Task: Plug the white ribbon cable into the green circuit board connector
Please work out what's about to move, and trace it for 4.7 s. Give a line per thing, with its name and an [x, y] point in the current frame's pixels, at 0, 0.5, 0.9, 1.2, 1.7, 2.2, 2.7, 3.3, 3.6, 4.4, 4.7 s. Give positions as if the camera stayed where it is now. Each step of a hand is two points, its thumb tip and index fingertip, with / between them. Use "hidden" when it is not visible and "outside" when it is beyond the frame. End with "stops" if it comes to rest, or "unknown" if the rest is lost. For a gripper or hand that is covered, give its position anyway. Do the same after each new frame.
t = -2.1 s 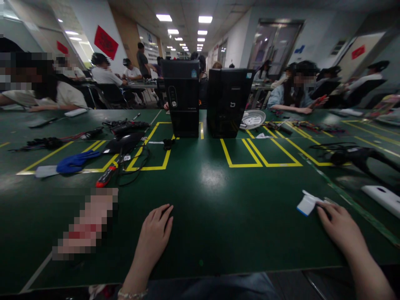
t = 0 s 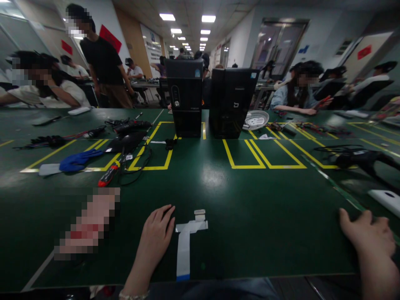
white ribbon cable: [185, 238] [185, 238] [185, 238] [185, 238] [185, 238] [185, 238] [185, 238] [185, 238] [185, 238] [200, 224] [200, 221]
long green circuit board: [338, 188] [327, 186] [323, 186] [322, 186] [307, 190] [293, 192] [219, 189] [190, 196] [188, 197] [194, 195] [194, 196]
left hand: [172, 218]/[175, 207] [173, 218]/[175, 207] [172, 218]/[174, 207] [172, 218]/[175, 207] [173, 218]/[174, 207] [172, 218]/[174, 207] [172, 218]/[175, 207] [172, 218]/[175, 207] [173, 218]/[175, 207] [204, 234]/[207, 220] [220, 232]/[220, 215]
right hand: [341, 206]/[365, 211] [342, 208]/[361, 212] [350, 211]/[373, 220] [352, 210]/[373, 221] unknown

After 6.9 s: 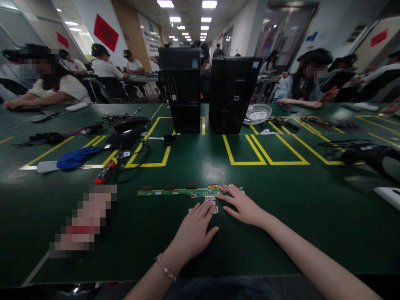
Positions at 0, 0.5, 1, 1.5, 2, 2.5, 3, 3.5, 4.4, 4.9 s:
white ribbon cable: [198, 212] [199, 223] [199, 214] [197, 222] [198, 222] [199, 225] [244, 206] [287, 190] [321, 183] [326, 184]
long green circuit board: [190, 192] [190, 192] [190, 194] [191, 194] [190, 193] [195, 195] [256, 190] [309, 191] [343, 182] [350, 186]
left hand: [217, 228]/[217, 207] [213, 228]/[217, 205] [219, 228]/[217, 205] [194, 211]/[197, 199] [173, 215]/[177, 207] stops
right hand: [225, 208]/[216, 196] [225, 208]/[216, 197] [224, 208]/[216, 196] [224, 206]/[215, 194] [217, 217]/[208, 201] [222, 230]/[212, 205] [266, 224]/[264, 203] [300, 209]/[310, 201] [339, 196]/[349, 197] [344, 199]/[354, 199]

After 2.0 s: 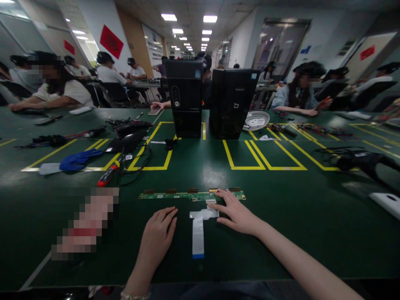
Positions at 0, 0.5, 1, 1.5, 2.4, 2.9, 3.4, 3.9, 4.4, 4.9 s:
white ribbon cable: [199, 225] [200, 228] [244, 210] [285, 194] [318, 188] [323, 189] [321, 188] [324, 201] [324, 202] [321, 205]
long green circuit board: [192, 196] [197, 198] [256, 194] [306, 195] [338, 187] [345, 190] stops
right hand: [218, 221]/[209, 205] [223, 234]/[213, 209] [266, 228]/[263, 207] [299, 214]/[308, 205] [336, 201]/[345, 202] [340, 204]/[350, 204] [338, 203]/[346, 204] [340, 202]/[350, 209] [340, 203]/[355, 209] [328, 211]/[325, 207]

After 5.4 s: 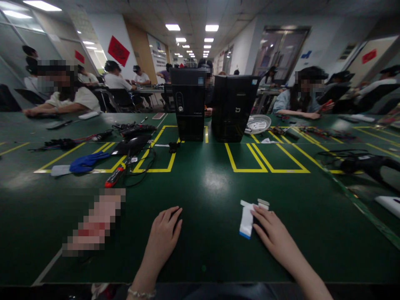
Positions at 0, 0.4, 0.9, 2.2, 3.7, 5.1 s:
white ribbon cable: [248, 215] [184, 235] [185, 239] [185, 239] [185, 239] [189, 238]
long green circuit board: [352, 197] [352, 197] [352, 197] hidden [210, 192] [196, 194]
left hand: [180, 220]/[182, 209] [179, 220]/[184, 211] [186, 229]/[194, 222] [186, 229]/[193, 222] [186, 229]/[193, 222] [189, 231]/[198, 223]
right hand: [255, 226]/[250, 212] [192, 259]/[185, 231] [218, 237]/[209, 224] unknown

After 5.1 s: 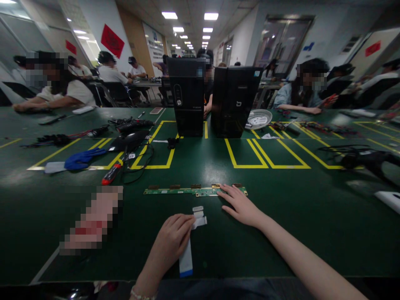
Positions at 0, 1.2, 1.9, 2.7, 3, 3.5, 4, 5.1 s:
white ribbon cable: [189, 235] [198, 218] [198, 217] [198, 217] [198, 217] [198, 218] [200, 223] [197, 226]
left hand: [189, 228]/[198, 220] [218, 227]/[219, 211] [217, 224]/[218, 210] [217, 226]/[217, 210] [217, 227]/[216, 209] [218, 228]/[216, 210] [214, 229]/[216, 210] [168, 220]/[172, 210]

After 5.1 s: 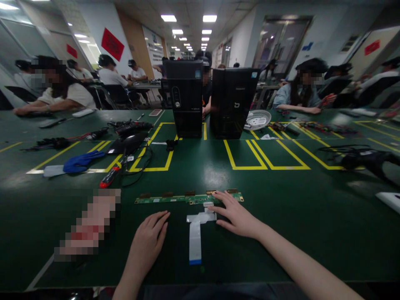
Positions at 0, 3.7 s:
white ribbon cable: [196, 229] [329, 196]
long green circuit board: [189, 198] [348, 191]
right hand: [219, 222]/[209, 208] [342, 212]/[344, 209]

